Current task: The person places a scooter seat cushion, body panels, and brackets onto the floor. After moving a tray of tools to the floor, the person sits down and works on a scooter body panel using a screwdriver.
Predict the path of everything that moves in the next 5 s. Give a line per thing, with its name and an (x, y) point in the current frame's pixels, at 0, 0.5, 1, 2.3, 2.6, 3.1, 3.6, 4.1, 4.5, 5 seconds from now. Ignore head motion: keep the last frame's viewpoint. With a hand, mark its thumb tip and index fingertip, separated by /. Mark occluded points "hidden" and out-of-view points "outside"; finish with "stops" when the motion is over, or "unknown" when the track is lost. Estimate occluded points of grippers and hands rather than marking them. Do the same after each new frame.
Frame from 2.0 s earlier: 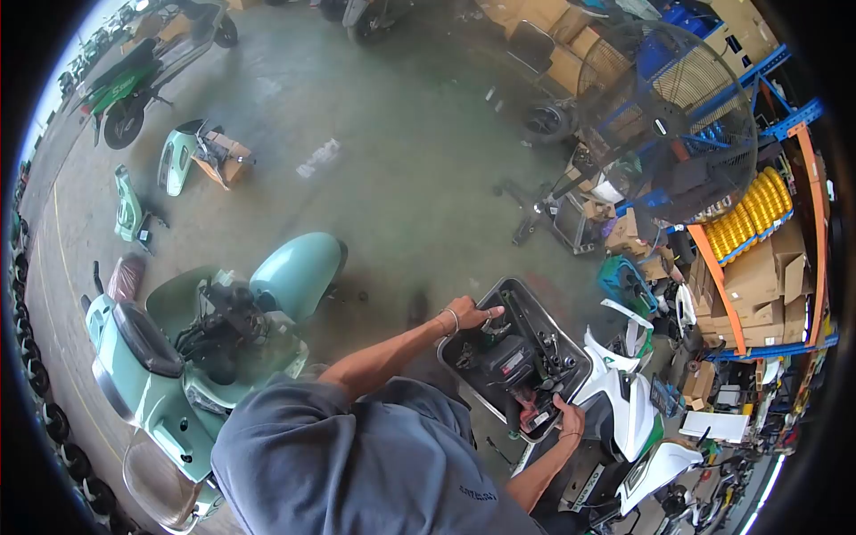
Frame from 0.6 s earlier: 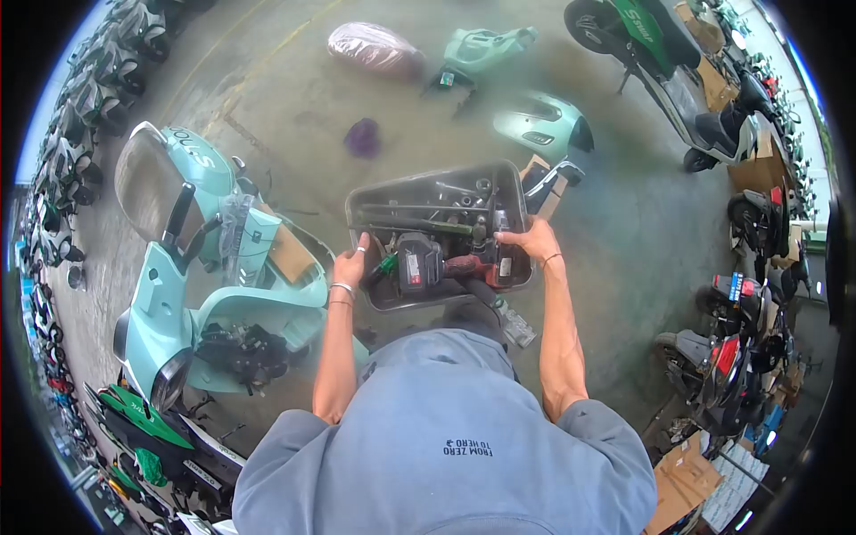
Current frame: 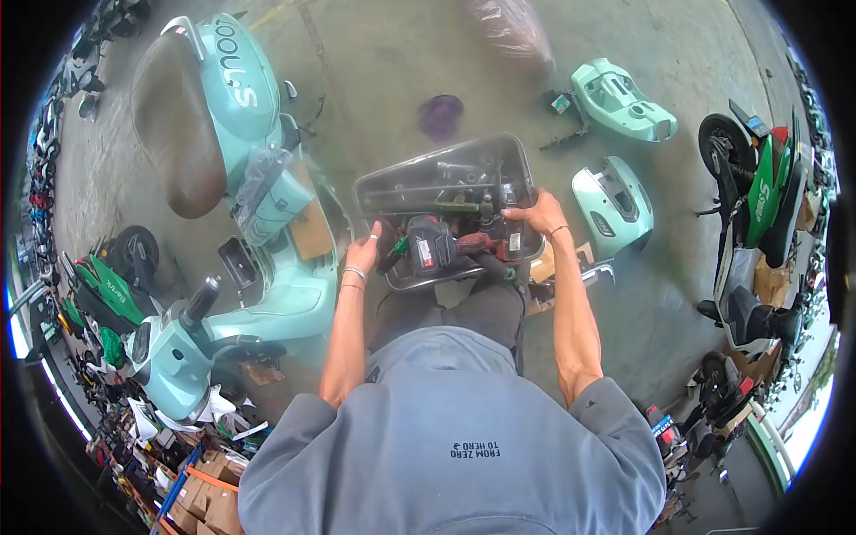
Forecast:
grey tray of tools: (448, 211) (459, 153) (484, 150) (482, 152) (479, 150) (477, 152) (484, 154) stops
mint scooter front panel with indicator lights: (613, 205) (613, 205) (613, 205) (613, 205) (613, 205) (613, 205) (613, 205) (614, 206) (607, 205) (631, 194)
left hand: (381, 225)/(376, 246) (415, 154)/(413, 169) (450, 141)/(445, 153) (441, 150)/(434, 150) (442, 152)/(436, 150) (436, 156)/(429, 155) (431, 150)/(425, 144) (421, 151)/(417, 146) (421, 137)/(417, 134) (432, 128)/(427, 124)
right hand: (508, 215)/(531, 200) (494, 159)/(505, 159) (510, 155)/(518, 157) (510, 159)/(521, 156) (509, 159)/(520, 156) (508, 161)/(522, 157) (534, 164)/(544, 161) (600, 204)/(620, 206) (593, 204)/(611, 204) (611, 206)/(628, 203)

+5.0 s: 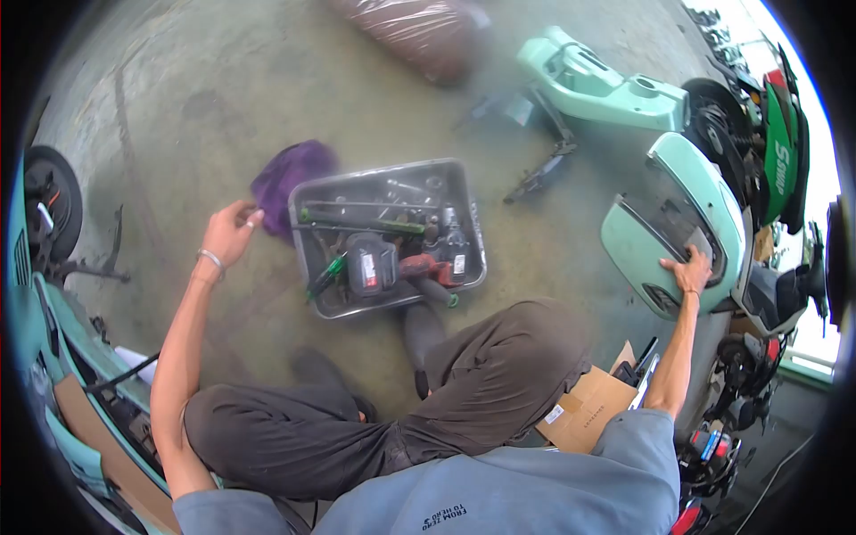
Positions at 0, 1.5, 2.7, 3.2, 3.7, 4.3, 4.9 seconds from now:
mint scooter front panel with indicator lights: (673, 225) (228, 219) (275, 215) (257, 202) (235, 203) (202, 178) (219, 66)
curved silver trim rail: (642, 385) (642, 385) (642, 385) (623, 417) (707, 372) (704, 245) (772, 287)
left hand: (260, 215)/(253, 207) (195, 388)/(196, 366) (235, 354)/(256, 344) (188, 360)/(201, 339) (150, 356)/(159, 329) (155, 370)/(162, 330) (176, 175)/(205, 108)
right hand: (665, 265)/(689, 248) (298, 238)/(260, 240) (586, 274)/(607, 258) (638, 381)/(644, 388) (724, 361)/(736, 370) unknown

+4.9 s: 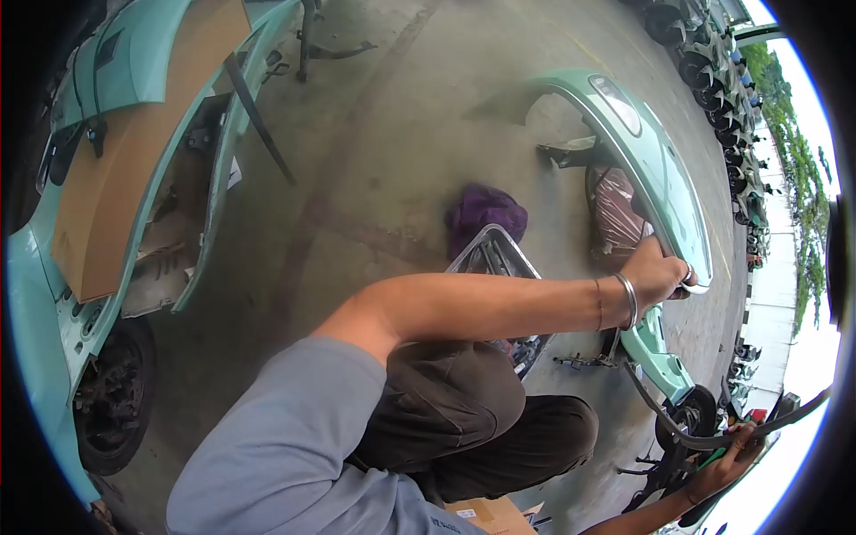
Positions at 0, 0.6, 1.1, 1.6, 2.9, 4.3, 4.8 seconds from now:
mint scooter front panel with indicator lights: (622, 167) (627, 132) (627, 121) (686, 134) (622, 156) (586, 120) (467, 96)
curved silver trim rail: (716, 440) (710, 400) (697, 367) (730, 304) (678, 509) (567, 510) (567, 510)
left hand: (692, 278)/(693, 264) (714, 212)/(713, 202) (716, 194)/(710, 183) (717, 160)/(718, 163) (616, 27)/(624, 25) outside outside
right hand: (753, 430)/(746, 425) (731, 396)/(732, 390) (690, 373)/(702, 353) (657, 335)/(672, 329) (705, 484)/(723, 476) (630, 381)/(634, 371) (611, 309)/(592, 280)

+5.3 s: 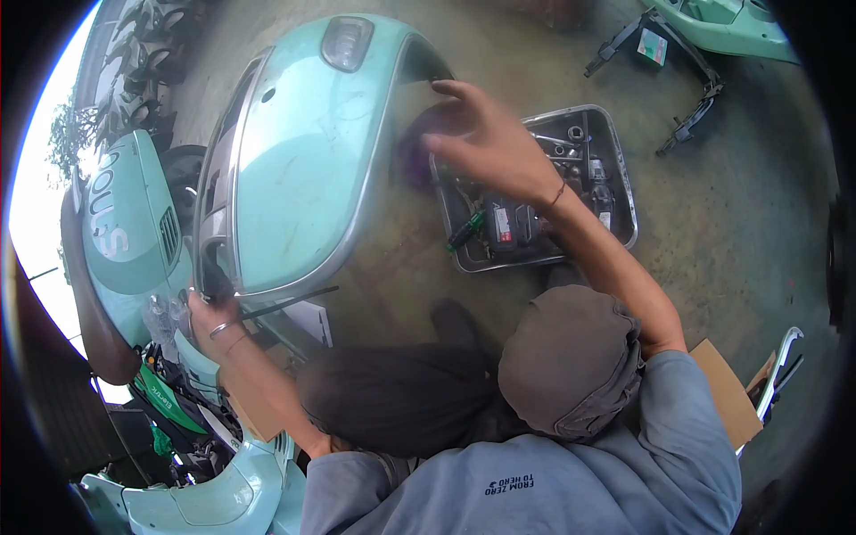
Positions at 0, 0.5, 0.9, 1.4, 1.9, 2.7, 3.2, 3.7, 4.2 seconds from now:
grey tray of tools: (555, 187) (555, 187) (555, 187) (555, 187) (533, 192) (613, 204) (661, 239) stops
mint scooter front panel with indicator lights: (305, 158) (220, 135) (216, 84) (195, 135) (220, 157) (233, 113) (218, 157) (176, 148) (308, 223)
left hand: (194, 281)/(200, 266) (156, 261)/(183, 236) (162, 241)/(148, 250) (165, 165)/(136, 160) (162, 160)/(139, 151) (161, 152)/(140, 140) (169, 187)/(142, 178) (158, 233)/(145, 214) (145, 186)/(140, 171)
right hand: (433, 146)/(434, 97) (368, 24)/outside outside (437, 27)/(451, 3) (605, 158)/(621, 148) (687, 237)/(697, 235) (746, 179)/(765, 175) (249, 34)/(214, 32) (232, 23)/outside

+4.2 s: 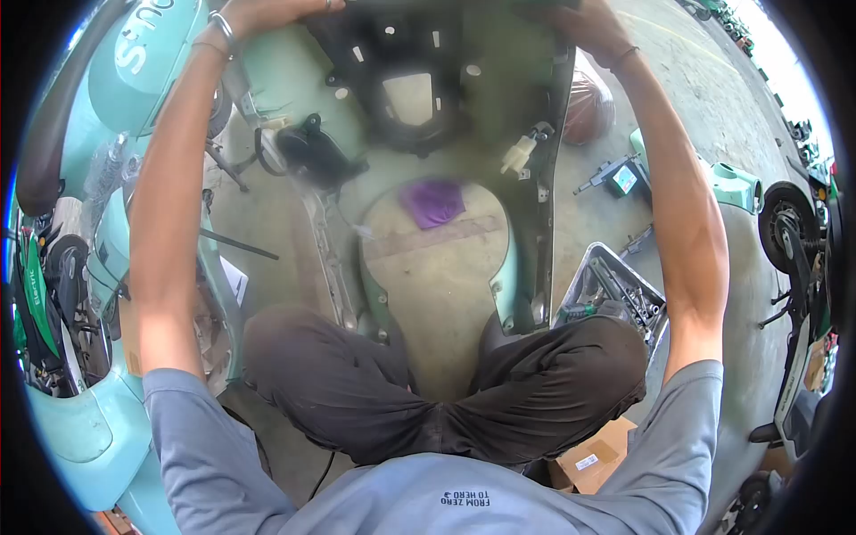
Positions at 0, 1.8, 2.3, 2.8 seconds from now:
mint scooter front panel with indicator lights: (421, 140) hidden (434, 158) (438, 118)

